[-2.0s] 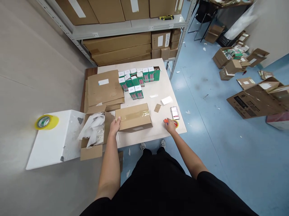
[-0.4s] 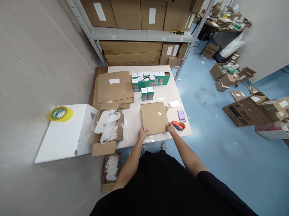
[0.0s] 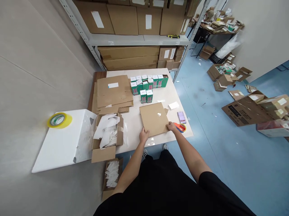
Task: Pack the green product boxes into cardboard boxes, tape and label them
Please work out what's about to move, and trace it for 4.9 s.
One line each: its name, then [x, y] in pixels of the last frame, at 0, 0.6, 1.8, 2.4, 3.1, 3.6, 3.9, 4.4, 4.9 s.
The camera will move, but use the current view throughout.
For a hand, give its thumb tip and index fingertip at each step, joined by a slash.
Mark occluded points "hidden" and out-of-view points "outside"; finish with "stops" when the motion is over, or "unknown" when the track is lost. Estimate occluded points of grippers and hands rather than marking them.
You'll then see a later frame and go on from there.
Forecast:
white shipping label: hidden hidden hidden [172, 102] [163, 102] [170, 106] [163, 105] stops
stack of white labels: [173, 106] [173, 106] [171, 105] [176, 102] [178, 103] stops
left hand: [149, 130]/[147, 127] [149, 127]/[144, 121] [170, 106]/[168, 107] [168, 101]/[168, 103] [160, 104]/[157, 106] [172, 110]/[168, 112] [166, 109]/[163, 110] stops
right hand: [167, 125]/[167, 124] [167, 120]/[167, 117] [176, 110]/[173, 106] [178, 103]/[175, 98] [179, 101]/[176, 99] [173, 107]/[173, 109] stops

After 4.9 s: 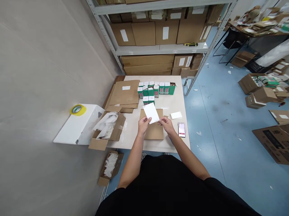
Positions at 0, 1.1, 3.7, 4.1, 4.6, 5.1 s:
white shipping label: [151, 113] [163, 114] outside [41, 203] [98, 149] [136, 125]
left hand: [152, 118]/[151, 117] [157, 117]/[162, 116] outside [46, 206]/[51, 202] [106, 153]/[103, 151] [135, 134]/[131, 134]
right hand: [158, 120]/[159, 121] [162, 118]/[162, 120] [75, 184]/[78, 182] [56, 194]/[63, 193] [100, 150]/[103, 153] [139, 132]/[141, 136]

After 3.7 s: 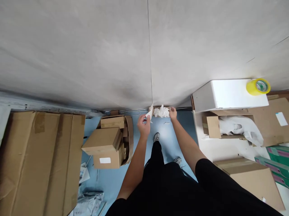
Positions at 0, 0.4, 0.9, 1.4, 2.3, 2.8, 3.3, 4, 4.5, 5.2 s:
taped brown cardboard box: [251, 186] [251, 186] [251, 186] [251, 186] [251, 186] [251, 186] [246, 178] [246, 161] [244, 156] [247, 166]
white shipping label: [149, 112] [169, 106] [205, 128] [222, 143] [213, 156] [215, 160] [215, 160] [214, 133] hidden hidden
left hand: [148, 116]/[149, 116] [181, 117]/[179, 117] [251, 174]/[251, 169] [282, 208]/[268, 192] [243, 176]/[243, 176] [247, 182]/[252, 182] [247, 182]/[254, 181] [245, 163]/[249, 154] [250, 162]/[256, 151] [262, 211]/[266, 183]
right hand: [169, 108]/[169, 108] [190, 122]/[185, 122] [261, 173]/[251, 171] outside [245, 186]/[245, 185] [245, 186]/[246, 189] [252, 204]/[247, 202] [256, 182]/[258, 183] [262, 184]/[265, 179] outside

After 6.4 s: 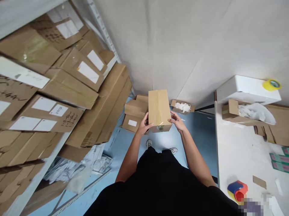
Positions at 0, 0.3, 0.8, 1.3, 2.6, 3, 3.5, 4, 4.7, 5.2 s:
taped brown cardboard box: [159, 110] [149, 107] [144, 96] [144, 96] hidden hidden hidden hidden hidden hidden
orange and blue tape dispenser: [238, 191] [238, 191] [238, 191] [238, 191] [238, 191] [238, 191] [238, 191] [236, 182] [288, 198] outside
left hand: [153, 124]/[148, 112] [138, 122]/[132, 112] [128, 106]/[120, 100] [150, 101]/[145, 94] outside outside outside [265, 171]/[260, 170] outside outside
right hand: [168, 120]/[169, 111] [151, 115]/[151, 107] [143, 93]/[145, 89] [166, 100]/[167, 95] outside outside outside [236, 179]/[236, 180] [284, 197]/[288, 198] outside

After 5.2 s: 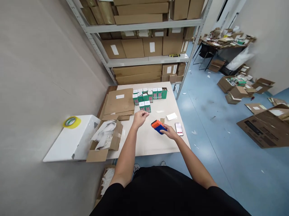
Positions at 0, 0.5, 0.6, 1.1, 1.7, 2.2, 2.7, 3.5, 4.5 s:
orange and blue tape dispenser: [158, 127] [131, 123] [122, 123] [72, 137] [67, 147] [65, 144] stops
green product box with white top: [148, 106] [148, 106] [148, 106] [148, 106] [148, 106] [148, 106] [148, 106] [151, 106] [138, 125]
left hand: [149, 113]/[149, 115] [88, 125]/[78, 116] [74, 130]/[69, 121] [15, 171]/[15, 166] [21, 176]/[22, 170] [70, 139]/[72, 135] [124, 116]/[126, 113] [148, 109]/[151, 105] [134, 127]/[133, 122]
right hand: [160, 130]/[159, 127] [130, 127]/[132, 123] [121, 127]/[123, 123] [73, 141]/[73, 136] [72, 148]/[67, 144] [98, 132]/[96, 126] [142, 115]/[144, 110] [152, 108]/[153, 105] [139, 128]/[140, 123]

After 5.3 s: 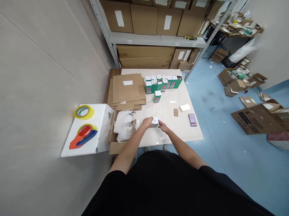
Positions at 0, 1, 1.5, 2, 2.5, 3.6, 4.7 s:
green product box with white top: [155, 122] [164, 122] [164, 120] [162, 121] stops
left hand: [153, 124]/[155, 120] [162, 124]/[163, 119] [164, 116]/[164, 117] [160, 115]/[158, 114] [161, 120]/[159, 114] [161, 127]/[159, 117] [161, 127]/[159, 117]
right hand: [159, 127]/[156, 120] [167, 126]/[164, 119] unknown

